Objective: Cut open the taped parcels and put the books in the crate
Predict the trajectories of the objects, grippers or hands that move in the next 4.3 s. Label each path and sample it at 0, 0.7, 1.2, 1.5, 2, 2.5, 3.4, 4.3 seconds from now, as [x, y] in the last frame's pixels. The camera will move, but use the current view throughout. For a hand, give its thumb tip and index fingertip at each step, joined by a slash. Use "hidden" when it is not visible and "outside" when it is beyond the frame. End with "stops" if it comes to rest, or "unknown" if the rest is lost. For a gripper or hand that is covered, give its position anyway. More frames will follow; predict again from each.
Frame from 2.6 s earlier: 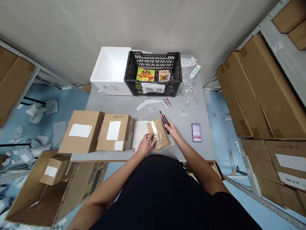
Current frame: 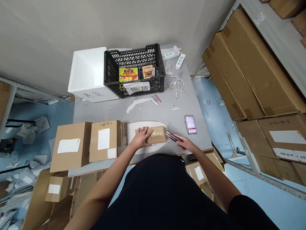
red and black utility knife: [175, 139] [175, 141] [175, 142] [177, 145] [175, 139] [176, 140] [176, 148] hidden
right hand: [177, 144]/[174, 134] [178, 147]/[174, 138] [178, 148]/[175, 139] [180, 150]/[177, 141] [177, 144]/[175, 135] [178, 145]/[174, 136] [177, 153]/[176, 143] unknown

